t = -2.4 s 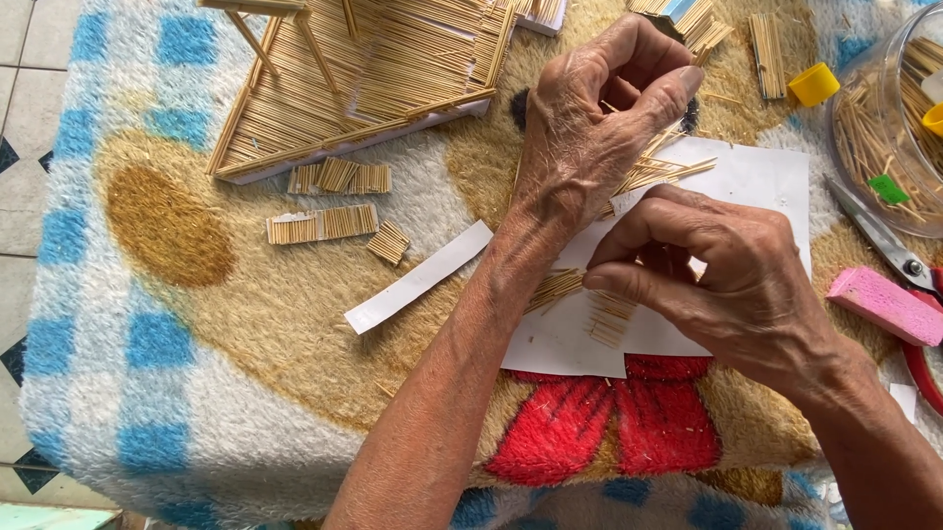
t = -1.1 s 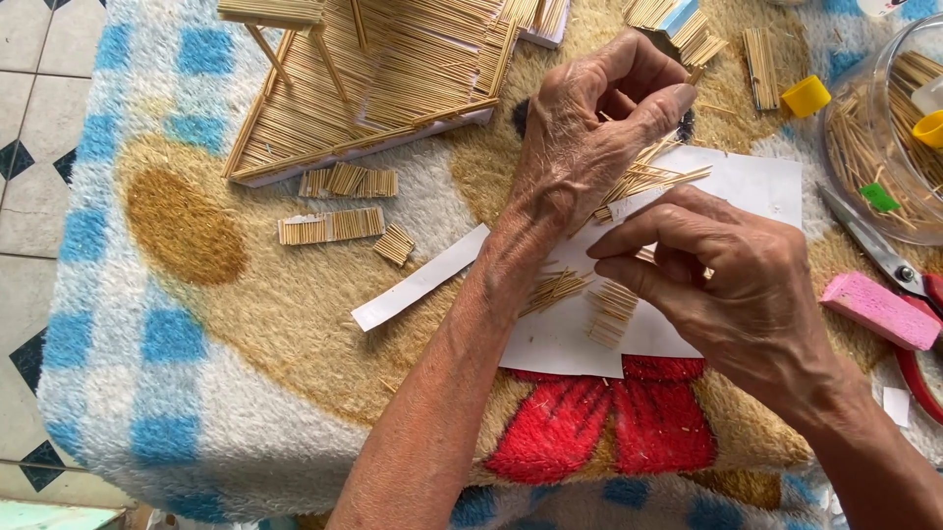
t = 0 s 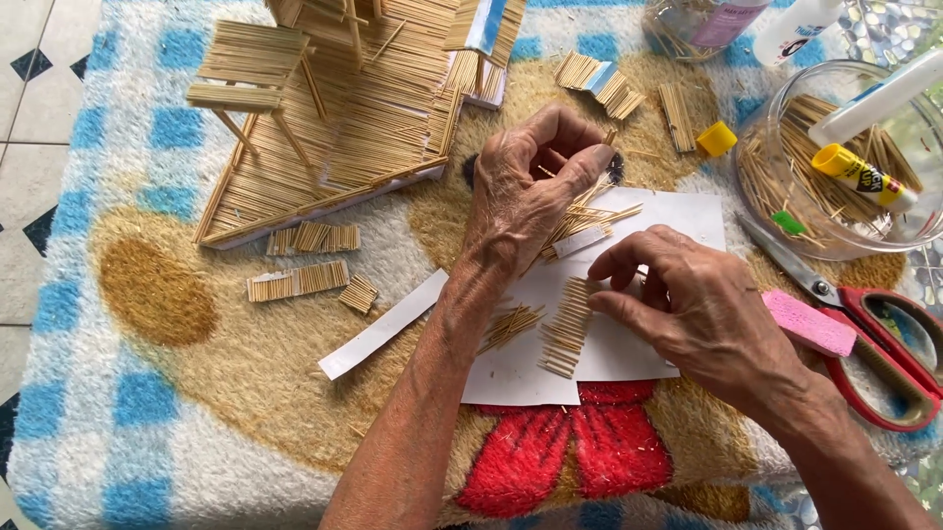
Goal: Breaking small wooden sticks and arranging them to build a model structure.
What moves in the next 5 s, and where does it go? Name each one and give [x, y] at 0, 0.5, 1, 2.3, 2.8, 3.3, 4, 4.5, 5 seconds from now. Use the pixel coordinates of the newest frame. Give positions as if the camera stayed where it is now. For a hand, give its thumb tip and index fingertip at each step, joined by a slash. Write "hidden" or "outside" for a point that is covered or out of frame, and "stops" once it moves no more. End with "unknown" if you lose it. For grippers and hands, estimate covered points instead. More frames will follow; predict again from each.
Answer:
left hand: [607, 150]/[599, 159] [606, 150]/[603, 154] [611, 151]/[600, 161] [608, 156]/[601, 161] [609, 157]/[600, 163] [607, 155]/[598, 161] [626, 153]/[623, 154] unknown
right hand: [592, 307]/[600, 295] [595, 299]/[605, 288] [598, 282]/[599, 278] [609, 285]/[596, 276] [601, 285]/[598, 279] [596, 283]/[596, 275] [653, 259]/[655, 252] unknown

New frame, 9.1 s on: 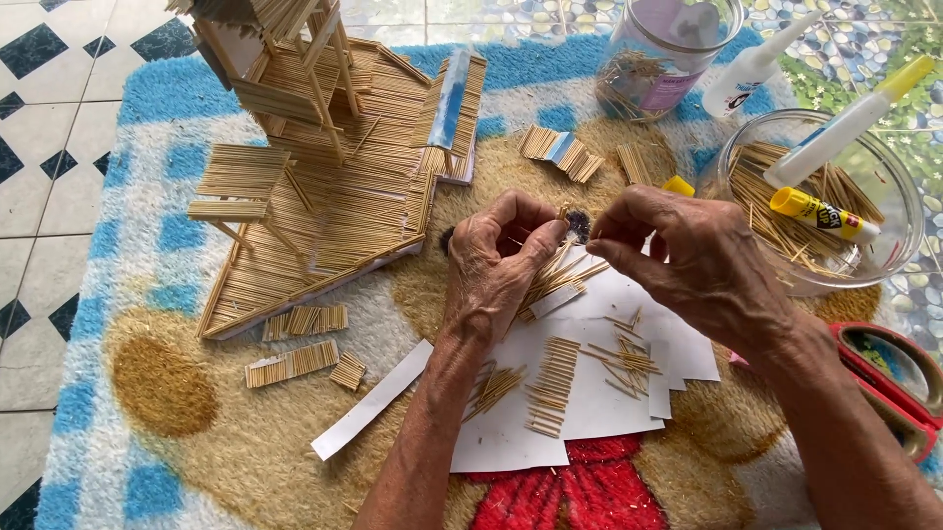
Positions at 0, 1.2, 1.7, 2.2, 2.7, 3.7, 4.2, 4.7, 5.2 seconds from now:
single toothpick: [586, 244] [546, 365] [548, 363] [536, 362] [528, 375] [543, 368] [542, 368] stops
right hand: [590, 252]/[602, 243] [548, 364]/[549, 364] [546, 372]/[544, 371] [545, 361]/[540, 359] [534, 369]/[533, 361] [546, 373]/[537, 374] [542, 374]/[536, 376] [541, 374]/[535, 373] [540, 370]/[534, 369]

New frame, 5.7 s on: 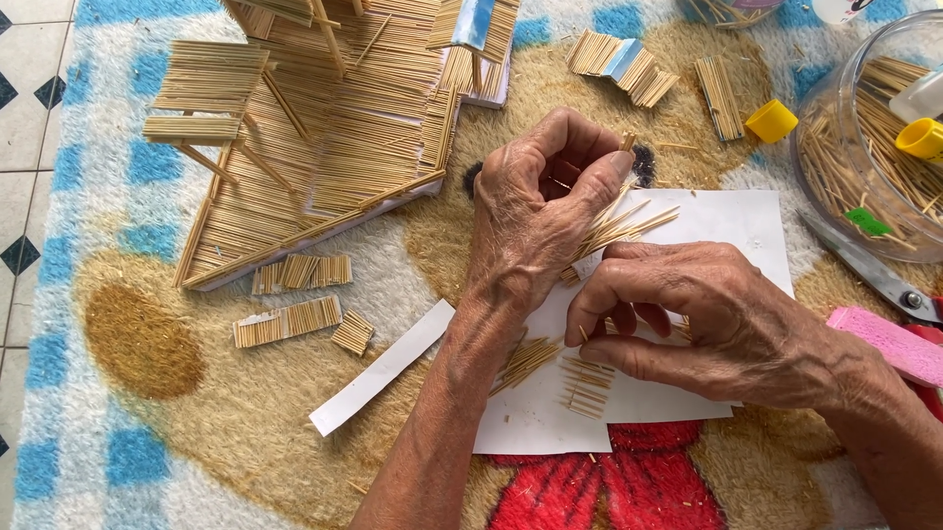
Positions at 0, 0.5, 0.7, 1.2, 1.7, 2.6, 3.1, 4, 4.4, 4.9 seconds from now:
single toothpick: [582, 333] [581, 331] [581, 331] [583, 331] [581, 333] [568, 348] [567, 348] [571, 330] [574, 342] [574, 345]
right hand: [585, 345]/[576, 343] [580, 346]/[575, 341] [579, 346]/[576, 341] [581, 349]/[575, 338] [583, 347]/[580, 342] [570, 344]/[576, 340] [568, 350]/[573, 346] [573, 345]/[569, 344] [580, 357]/[574, 360] [581, 360]/[574, 362]

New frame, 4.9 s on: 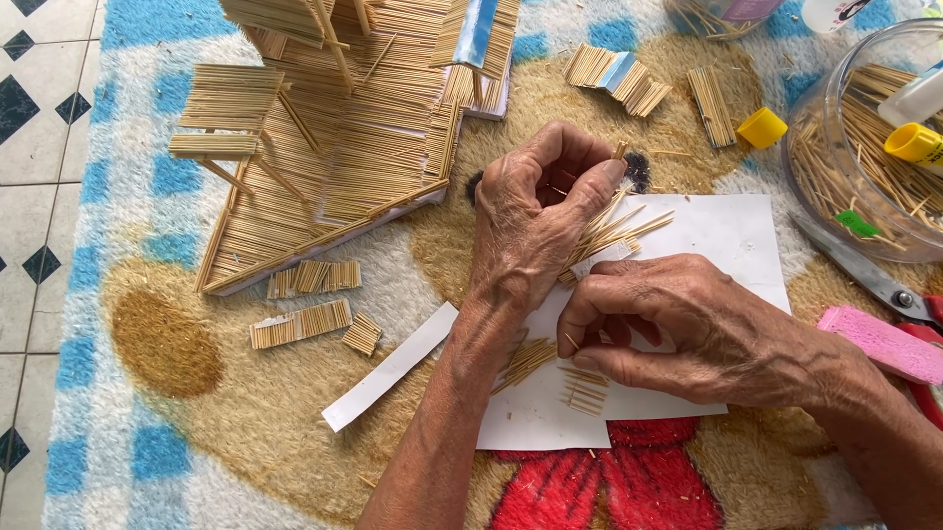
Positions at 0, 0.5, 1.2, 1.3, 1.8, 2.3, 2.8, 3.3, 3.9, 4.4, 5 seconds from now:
right hand: [578, 355]/[572, 358] [578, 355]/[572, 358] [574, 348]/[570, 343] [572, 347]/[568, 342] [573, 352]/[567, 347] [571, 351]/[569, 347] [570, 353]/[565, 348] [567, 350]/[562, 345] [563, 345]/[559, 344] [564, 343]/[562, 338] [567, 344]/[554, 346]

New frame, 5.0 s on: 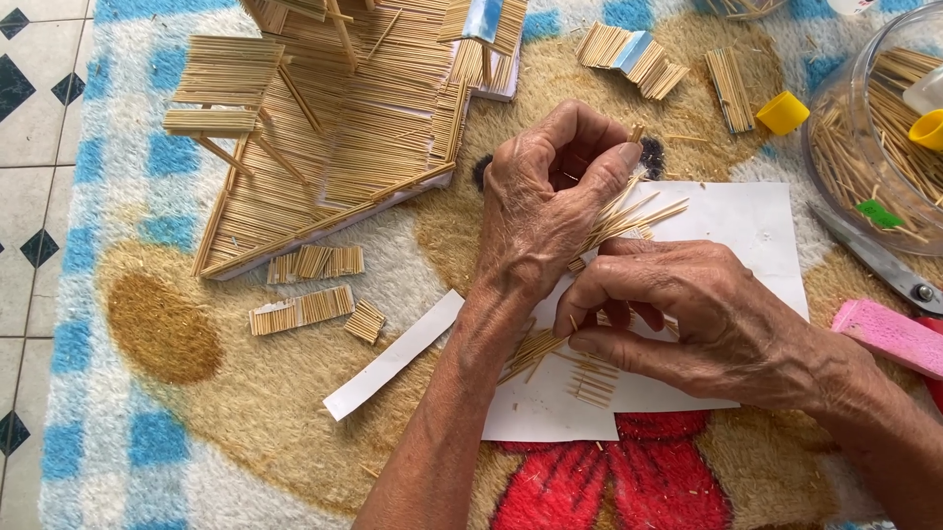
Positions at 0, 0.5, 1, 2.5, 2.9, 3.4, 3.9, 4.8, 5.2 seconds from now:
single toothpick: [573, 322] [575, 319] [576, 319] [587, 322] [587, 336] [586, 336] [583, 336] [573, 330] [566, 327]
right hand: [578, 334]/[565, 335] [578, 334]/[569, 332] [579, 332]/[571, 330] [587, 333]/[579, 327] [590, 341]/[582, 343] [591, 344]/[583, 346] [582, 345]/[582, 345] [575, 338]/[567, 338] [569, 338]/[561, 336]

